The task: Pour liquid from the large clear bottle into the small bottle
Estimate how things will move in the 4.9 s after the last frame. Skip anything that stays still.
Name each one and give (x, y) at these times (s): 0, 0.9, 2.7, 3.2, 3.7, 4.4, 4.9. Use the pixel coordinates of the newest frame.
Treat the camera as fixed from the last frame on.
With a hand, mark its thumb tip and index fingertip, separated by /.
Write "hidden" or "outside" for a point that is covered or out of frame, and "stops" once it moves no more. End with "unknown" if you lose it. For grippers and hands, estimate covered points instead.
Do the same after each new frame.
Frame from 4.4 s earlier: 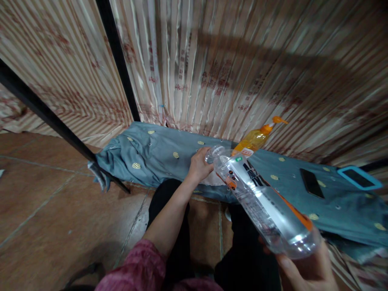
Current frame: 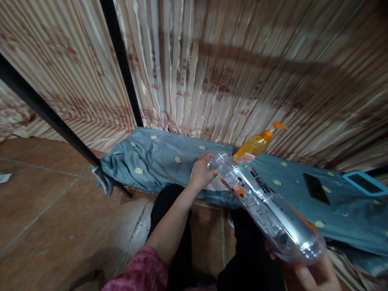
large clear plastic bottle with silver and orange label: (270, 209) (269, 209) hidden hidden (274, 214) (265, 208) (259, 206)
right hand: (291, 254)/(297, 231) (289, 244)/(293, 224) unknown

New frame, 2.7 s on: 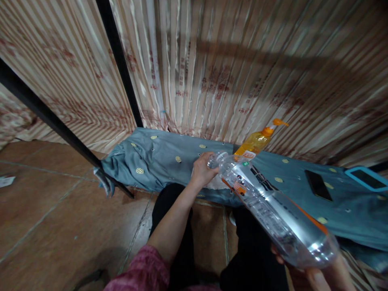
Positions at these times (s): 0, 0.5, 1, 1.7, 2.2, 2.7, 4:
large clear plastic bottle with silver and orange label: hidden hidden (275, 211) (266, 205) (260, 203) (263, 203) (269, 206)

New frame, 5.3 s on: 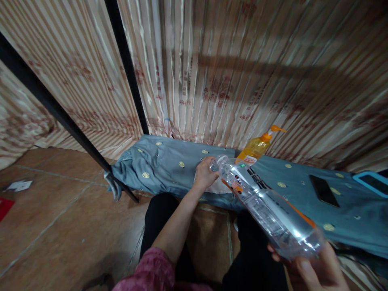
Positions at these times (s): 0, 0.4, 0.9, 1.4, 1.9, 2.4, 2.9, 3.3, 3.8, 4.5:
right hand: (293, 250)/(310, 226) (291, 248)/(308, 225) (291, 250)/(311, 227) (291, 249)/(311, 228) (291, 249)/(311, 227) (290, 250)/(310, 227) (290, 249)/(307, 226) (293, 252)/(304, 227) (285, 251)/(300, 227) (283, 244)/(291, 220)

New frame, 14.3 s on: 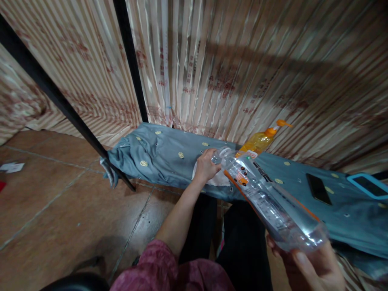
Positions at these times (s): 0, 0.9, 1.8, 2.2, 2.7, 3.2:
right hand: (289, 238)/(296, 217) (288, 232)/(291, 212) (289, 234)/(295, 211) (290, 238)/(293, 218) (298, 241)/(292, 220) (294, 242)/(296, 220)

